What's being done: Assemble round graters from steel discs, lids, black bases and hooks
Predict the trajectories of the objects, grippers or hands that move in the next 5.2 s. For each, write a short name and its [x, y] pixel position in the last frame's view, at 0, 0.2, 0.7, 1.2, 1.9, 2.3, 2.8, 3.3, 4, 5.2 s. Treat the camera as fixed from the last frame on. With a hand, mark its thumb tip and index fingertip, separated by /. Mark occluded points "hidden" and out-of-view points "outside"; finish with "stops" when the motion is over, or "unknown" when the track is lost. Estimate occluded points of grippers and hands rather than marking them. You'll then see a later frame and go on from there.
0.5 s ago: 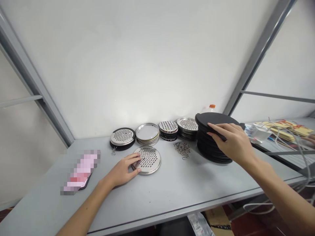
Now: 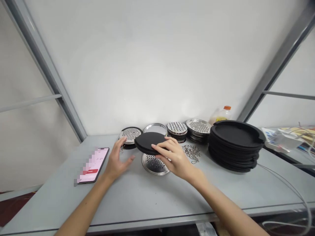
round black grater base: [150, 142] [147, 150] [142, 146] [149, 153] [135, 144] [144, 154] [145, 168] [144, 168] [141, 168] [149, 170]
steel disc with perforated lid: [157, 163] [157, 163] [157, 163] [157, 163] [156, 164] [174, 149] [160, 164] [156, 163] [154, 165] [154, 166]
left hand: [134, 154]/[127, 137] [140, 161]/[136, 145] [133, 152]/[133, 146] [139, 158]/[138, 144] [128, 149]/[127, 143] [135, 156]/[137, 151] [135, 174]/[147, 165] [144, 170]/[145, 152] [142, 181]/[145, 158] [144, 180]/[140, 145]
right hand: [158, 155]/[151, 147] [149, 163]/[143, 157] [160, 154]/[169, 134] [164, 153]/[159, 152] [162, 184]/[157, 163] [183, 146]/[178, 145] [164, 178]/[160, 165] [165, 164]/[162, 157] [168, 156]/[165, 154] [169, 175]/[166, 149]

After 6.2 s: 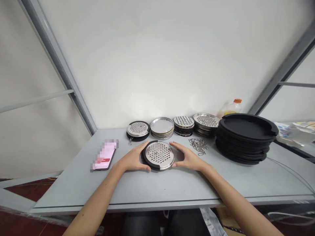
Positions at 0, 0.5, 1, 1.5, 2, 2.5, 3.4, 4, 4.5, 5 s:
round black grater base: [153, 159] [153, 160] [154, 158] [155, 159] [155, 158] [156, 158] [158, 158] [163, 157] [162, 153] [160, 154]
steel disc with perforated lid: [159, 155] [160, 156] [160, 154] [160, 154] [160, 153] [160, 152] [162, 152] [167, 159] [171, 166] [170, 166]
right hand: [172, 166]/[170, 142] [172, 166]/[167, 146] [171, 166]/[169, 144] [172, 164]/[167, 146] [171, 164]/[167, 146] [172, 162]/[168, 146] [171, 166]/[165, 146] [169, 143]/[164, 143] [172, 138]/[170, 148] [169, 151]/[166, 143]

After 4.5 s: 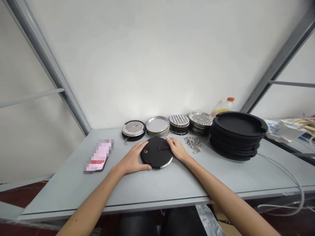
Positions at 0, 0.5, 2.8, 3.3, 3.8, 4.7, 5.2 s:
steel disc with perforated lid: [166, 165] [165, 165] [164, 163] [164, 163] [164, 163] [158, 163] [162, 161]
right hand: [167, 137]/[166, 147] [164, 150]/[161, 142] [166, 145]/[160, 141] [165, 146]/[160, 141] [165, 145]/[161, 140] [161, 163]/[158, 141] [177, 139]/[177, 136]

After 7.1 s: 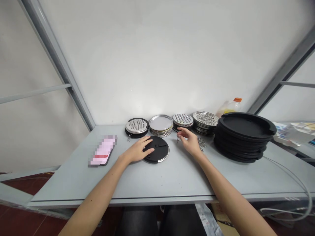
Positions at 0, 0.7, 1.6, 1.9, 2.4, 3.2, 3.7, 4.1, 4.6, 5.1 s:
round black grater base: [156, 149] [153, 152] [159, 153] [159, 154] [159, 154] [159, 159] stops
small metal wire hook: [179, 138] [176, 141] [171, 133] [165, 129] [167, 135] [164, 135] [158, 139] [155, 142] [157, 142] [155, 140]
left hand: [153, 149]/[154, 140] [148, 139]/[147, 136] [156, 146]/[156, 144] [153, 144]/[155, 146] [153, 147]/[155, 143] [151, 143]/[151, 147] [152, 143]/[154, 140] [152, 142]/[155, 142] [149, 140]/[154, 138] [150, 140]/[154, 137]
right hand: [181, 136]/[178, 129] [180, 141]/[175, 139] [170, 131]/[167, 131] [168, 124]/[164, 128] [169, 130]/[165, 131] [165, 132]/[163, 131] [161, 138]/[161, 137] [158, 143]/[159, 141] [159, 139]/[154, 135] [157, 140]/[155, 141]

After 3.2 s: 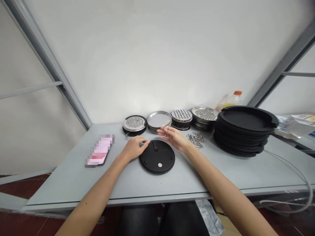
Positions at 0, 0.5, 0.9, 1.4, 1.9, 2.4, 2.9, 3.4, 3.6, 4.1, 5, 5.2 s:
small metal wire hook: [162, 132] [156, 137] [153, 140] [155, 139] [153, 138] [153, 139] [156, 140] [156, 140] [155, 139] hidden hidden hidden
left hand: [149, 141]/[149, 145] [150, 141]/[152, 138] [150, 140]/[152, 140] [147, 138]/[151, 136] [147, 138]/[152, 134] [153, 144]/[152, 137] [156, 145]/[154, 140] [156, 145]/[153, 137] [156, 145]/[153, 138] [156, 145]/[155, 141] stops
right hand: [163, 129]/[161, 128] [159, 136]/[159, 134] [156, 140]/[157, 138] [156, 137]/[152, 133] [155, 138]/[153, 138] [157, 140]/[153, 139] [158, 140]/[153, 140] [158, 140]/[154, 141] [158, 140]/[155, 143] stops

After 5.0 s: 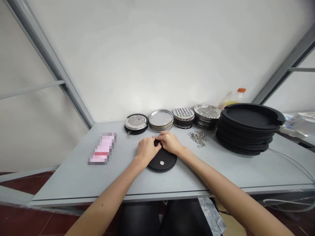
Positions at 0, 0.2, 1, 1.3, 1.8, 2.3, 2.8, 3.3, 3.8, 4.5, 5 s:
left hand: [158, 143]/[156, 141] [158, 143]/[156, 141] [158, 142]/[158, 140] [158, 142]/[157, 140] [158, 142]/[158, 136] [159, 142]/[161, 137] [156, 142]/[158, 133] [155, 146]/[156, 138] [155, 144]/[156, 137] [158, 157]/[159, 138] [154, 173]/[161, 141]
right hand: [159, 139]/[155, 142] [158, 139]/[155, 142] [163, 139]/[156, 140] [163, 138]/[157, 140] [164, 137]/[157, 137] [164, 137]/[159, 136] [164, 136]/[160, 136] [162, 137]/[160, 137] [163, 137]/[160, 137] [166, 133]/[162, 130] [164, 133]/[162, 134]

